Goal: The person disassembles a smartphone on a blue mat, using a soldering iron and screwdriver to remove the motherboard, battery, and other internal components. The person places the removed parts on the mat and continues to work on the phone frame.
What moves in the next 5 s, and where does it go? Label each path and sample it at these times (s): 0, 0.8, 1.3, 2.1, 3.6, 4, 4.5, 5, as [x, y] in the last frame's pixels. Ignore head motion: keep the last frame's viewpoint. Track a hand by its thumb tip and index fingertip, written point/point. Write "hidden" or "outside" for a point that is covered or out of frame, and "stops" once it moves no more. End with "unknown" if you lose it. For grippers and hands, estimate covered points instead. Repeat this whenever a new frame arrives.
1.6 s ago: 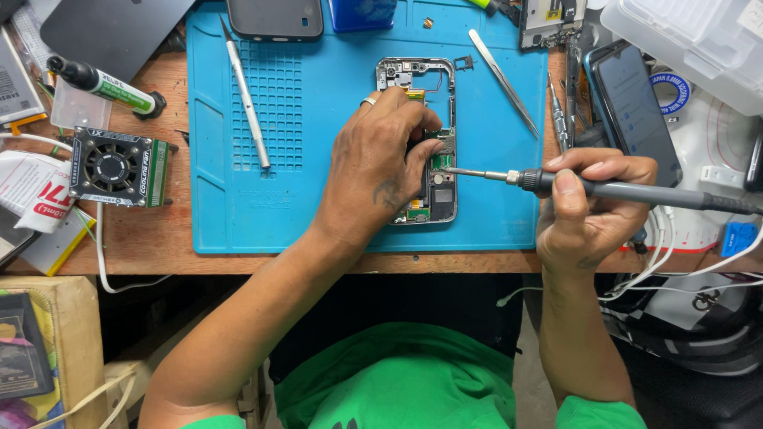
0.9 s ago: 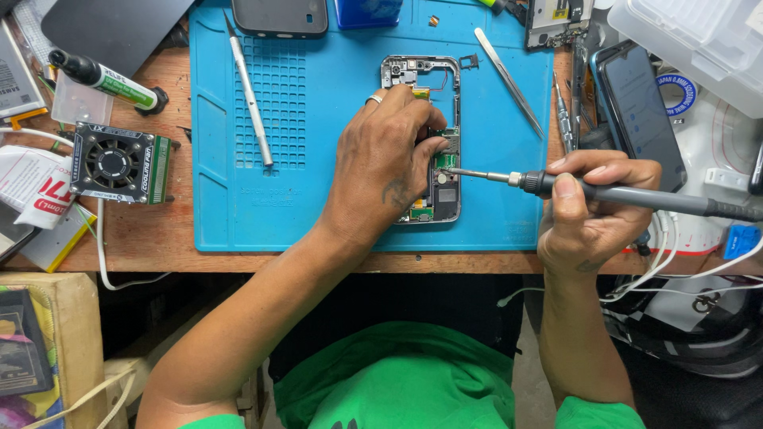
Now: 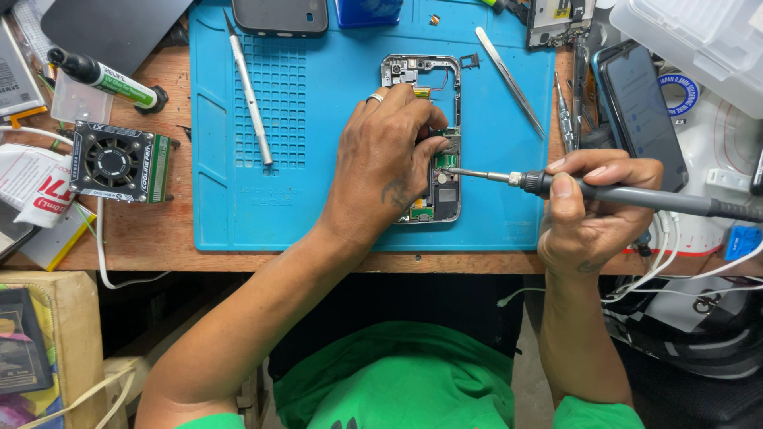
right hand: [566, 176]/[598, 180] [574, 178]/[608, 176] [564, 176]/[598, 177] [563, 174]/[596, 177] [582, 175]/[615, 175] [584, 176]/[614, 179] [576, 174]/[612, 175] [574, 170]/[607, 173]

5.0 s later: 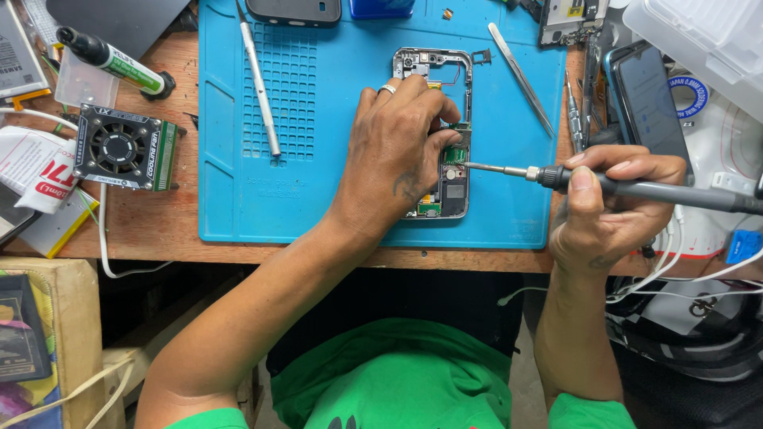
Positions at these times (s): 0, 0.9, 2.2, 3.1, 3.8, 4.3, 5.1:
gray soldering iron: [613, 187] [614, 178] [614, 187] [648, 189] [706, 201] [704, 215] [660, 251]
small green circuit board: [455, 147] [455, 147] [455, 146] [456, 143] [504, 206] stops
open smartphone frame with battery: [433, 132] [433, 132] [433, 132] [433, 132] [433, 132] [432, 149] [387, 132]
left hand: [456, 135]/[452, 125] [456, 138]/[452, 125] [456, 136]/[451, 123] [458, 134]/[449, 124] [520, 192]/[511, 186] [468, 218]/[441, 144] [499, 232]/[483, 198]
right hand: [586, 170]/[620, 174] [581, 165]/[624, 163] [585, 171]/[625, 173] [624, 177]/[661, 174] [702, 191]/[719, 185] [702, 197]/[723, 193] [655, 243]/[660, 236]

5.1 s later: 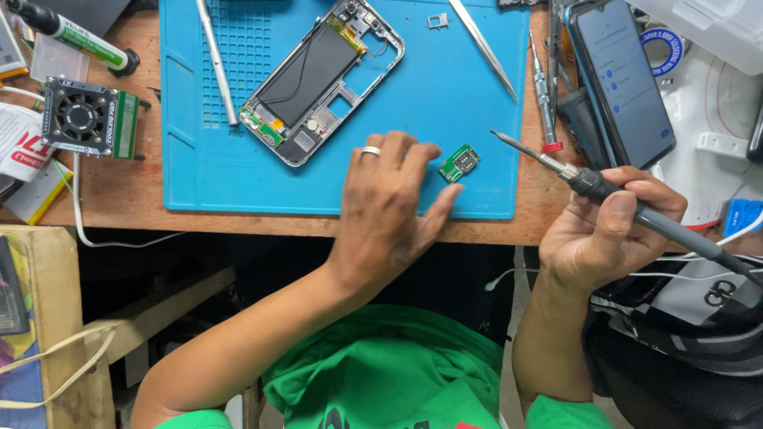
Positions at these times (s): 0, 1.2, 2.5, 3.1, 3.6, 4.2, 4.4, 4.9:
gray soldering iron: [632, 207] [609, 199] [598, 217] [574, 219] [572, 221] [571, 224] stops
small green circuit board: [459, 163] [412, 172] [414, 179] stops
left hand: [451, 190]/[430, 154] [405, 187]/[387, 167] [406, 197]/[390, 173] stops
right hand: [624, 197]/[633, 192] [582, 187]/[611, 186] [575, 203]/[598, 201] [551, 200]/[573, 203] [548, 208]/[569, 208] [543, 202]/[569, 207] [540, 206]/[571, 205] [536, 210]/[570, 209]

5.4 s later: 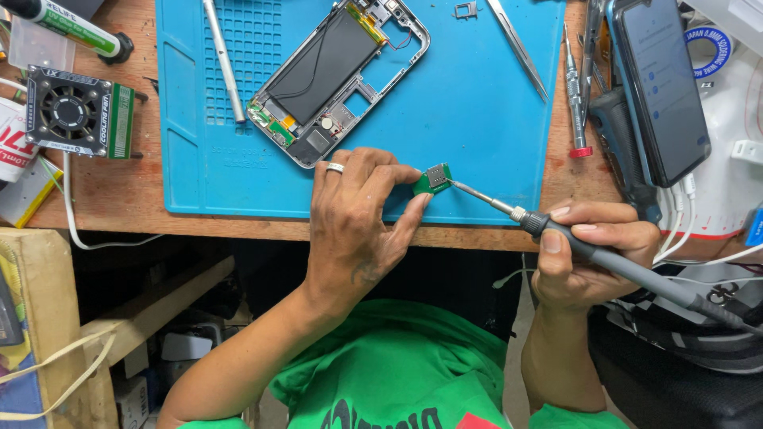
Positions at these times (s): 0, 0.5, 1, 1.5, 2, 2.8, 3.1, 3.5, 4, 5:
gray soldering iron: [594, 254] [604, 241] [598, 234] [597, 233] [595, 230] [594, 234] [592, 243] [591, 237] [586, 257] [579, 261]
right hand: [555, 230]/[591, 229] [579, 220]/[612, 219] [566, 212]/[599, 212] [566, 210]/[599, 212] [560, 207]/[597, 209] [555, 206]/[592, 214] [553, 213]/[591, 220] [553, 212]/[591, 217] [551, 233]/[592, 228] [541, 236]/[583, 238]

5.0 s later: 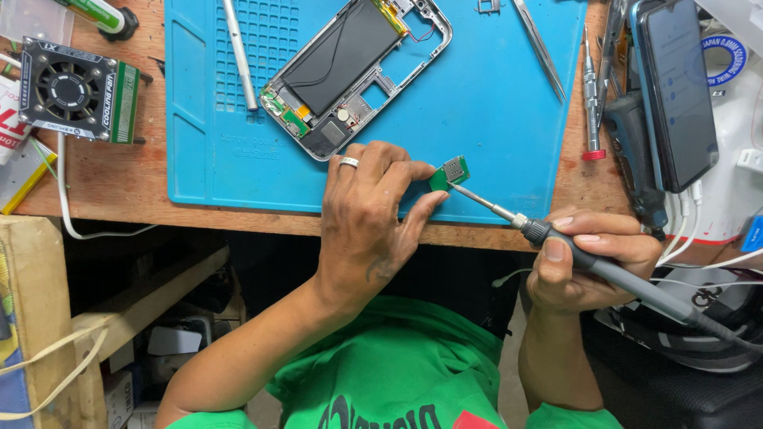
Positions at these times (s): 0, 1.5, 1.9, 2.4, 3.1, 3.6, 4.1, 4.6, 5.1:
gray soldering iron: [594, 263] [588, 265] [591, 268] [662, 237] [645, 229] [631, 236] [636, 233] [646, 234] [642, 234]
left hand: [443, 196]/[425, 173] [441, 198]/[424, 173] [442, 196]/[423, 173] [442, 178]/[420, 183] [441, 185]/[426, 160] [436, 191]/[429, 160] [448, 208]/[431, 187] [431, 183]/[449, 151] [426, 170]/[430, 160]
right hand: [557, 238]/[597, 240] [550, 235]/[590, 238] [563, 236]/[600, 242] [641, 215]/[660, 215] [622, 209]/[641, 212] [605, 214]/[635, 213] [611, 215]/[636, 213] [619, 213]/[640, 217] [621, 218]/[648, 215]

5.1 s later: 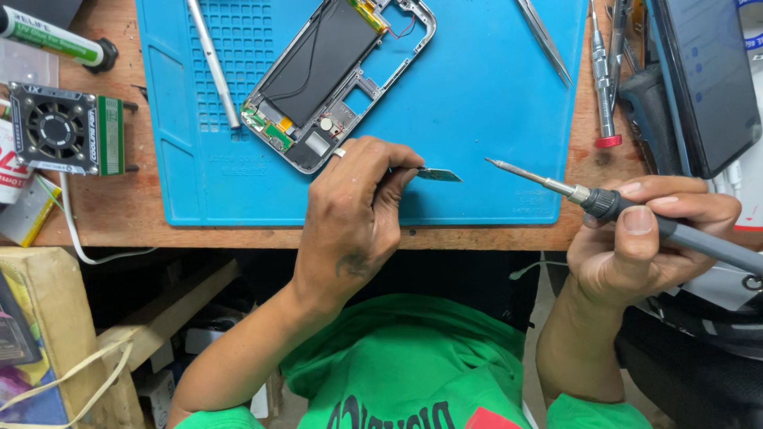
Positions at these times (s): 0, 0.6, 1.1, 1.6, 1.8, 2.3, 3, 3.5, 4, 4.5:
gray soldering iron: [663, 228] [667, 227] [667, 225] [663, 224] [660, 224] [653, 220] [641, 218] stops
small green circuit board: [439, 174] [447, 156] [443, 155] stops
left hand: [411, 172]/[412, 162] [422, 177]/[422, 157] [435, 184]/[413, 147] [431, 179]/[416, 154] [432, 183]/[414, 153] [436, 178]/[421, 148] [436, 178]/[421, 150] stops
right hand: [637, 210]/[670, 206] [643, 207]/[668, 204] [643, 206]/[665, 205] [636, 205]/[660, 205] [634, 200]/[660, 203] [624, 196]/[650, 199] [610, 198]/[638, 201] [606, 198]/[637, 201] [599, 191]/[633, 197] [599, 195]/[633, 201]

